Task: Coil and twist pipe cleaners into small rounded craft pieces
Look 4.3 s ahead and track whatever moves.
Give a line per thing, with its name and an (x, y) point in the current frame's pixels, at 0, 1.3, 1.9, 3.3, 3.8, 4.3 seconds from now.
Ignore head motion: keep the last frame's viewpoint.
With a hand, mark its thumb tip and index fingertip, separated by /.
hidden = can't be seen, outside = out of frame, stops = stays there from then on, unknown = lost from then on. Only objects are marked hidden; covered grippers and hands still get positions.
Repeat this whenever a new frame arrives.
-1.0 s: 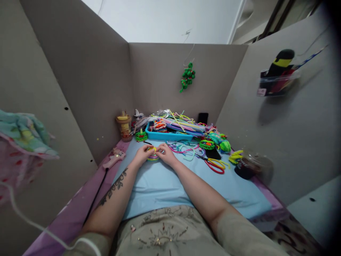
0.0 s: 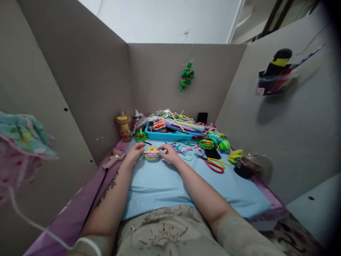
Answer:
left hand: (147, 148)/(145, 145) (155, 158)/(153, 142) (152, 157)/(153, 143) (148, 157)/(151, 146) stops
right hand: (160, 153)/(158, 149) (161, 147)/(160, 145) (175, 118)/(173, 118) (179, 114)/(177, 113) (177, 119)/(177, 118) (177, 118)/(176, 119)

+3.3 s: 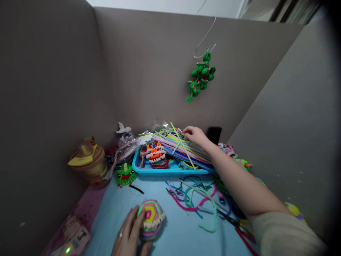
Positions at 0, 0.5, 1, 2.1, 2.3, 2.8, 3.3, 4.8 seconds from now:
pale pink pipe cleaner: hidden (199, 136) (199, 138) (177, 141) (176, 141) (168, 121) (167, 130) (153, 118)
yellow pipe cleaner: (183, 146) (183, 146) (183, 146) (183, 146) (183, 146) (167, 127) (175, 136) hidden
right hand: (186, 135)/(182, 134) (183, 142)/(182, 140) (183, 141)/(181, 142) (180, 145)/(180, 145) (178, 143)/(179, 143) (166, 124)/(168, 123) (162, 129)/(164, 129) (157, 119)/(155, 121)

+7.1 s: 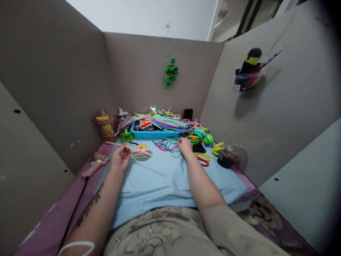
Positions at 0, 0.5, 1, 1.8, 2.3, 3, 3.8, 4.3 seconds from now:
pale pink pipe cleaner: (128, 148) (139, 164) (138, 182) (135, 177) (133, 178) (141, 179) (142, 182) (140, 182)
thin translucent coiling rod: (177, 141) (157, 139) (146, 151) (153, 147) (152, 148) (141, 151) (146, 151) (148, 152)
left hand: (124, 147)/(124, 145) (146, 162)/(152, 156) (150, 159)/(154, 161) (149, 158)/(150, 149) (150, 159)/(151, 149) (149, 153)/(149, 154) (149, 154)/(149, 160) (150, 156)/(149, 152)
right hand: (178, 143)/(178, 143) (162, 143)/(160, 138) (149, 154)/(148, 153) (153, 150)/(153, 148) (154, 149)/(151, 147) (150, 154)/(146, 153) (150, 154)/(149, 155) (150, 154)/(148, 155)

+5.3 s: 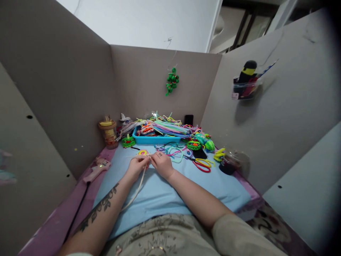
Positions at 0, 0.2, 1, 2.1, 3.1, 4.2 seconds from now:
pale pink pipe cleaner: (140, 186) (140, 187) (138, 187) (137, 182) (147, 162) (139, 180)

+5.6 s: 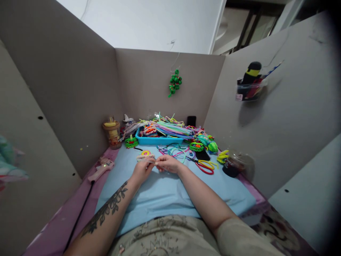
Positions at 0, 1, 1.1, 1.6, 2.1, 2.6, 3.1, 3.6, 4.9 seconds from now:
pale pink pipe cleaner: (155, 164) (151, 162) (151, 162) (138, 186) (134, 194) (136, 191) (139, 183) (137, 187) (152, 159)
left hand: (154, 164)/(156, 164) (154, 159)/(154, 159) stops
right hand: (157, 164)/(156, 166) (156, 156)/(157, 158) (157, 156)/(156, 158) (155, 157)/(155, 159) (154, 160)/(155, 162) (156, 158)/(157, 159) (157, 158)/(155, 159) (155, 160)/(154, 161) (156, 159)/(156, 160)

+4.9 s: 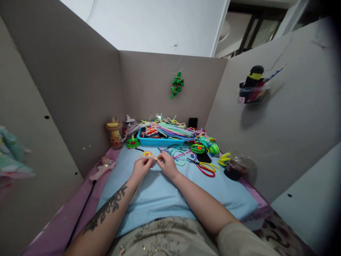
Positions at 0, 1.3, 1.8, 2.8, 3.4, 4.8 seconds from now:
pale pink pipe cleaner: (153, 160) (154, 159) (142, 181) (153, 159) stops

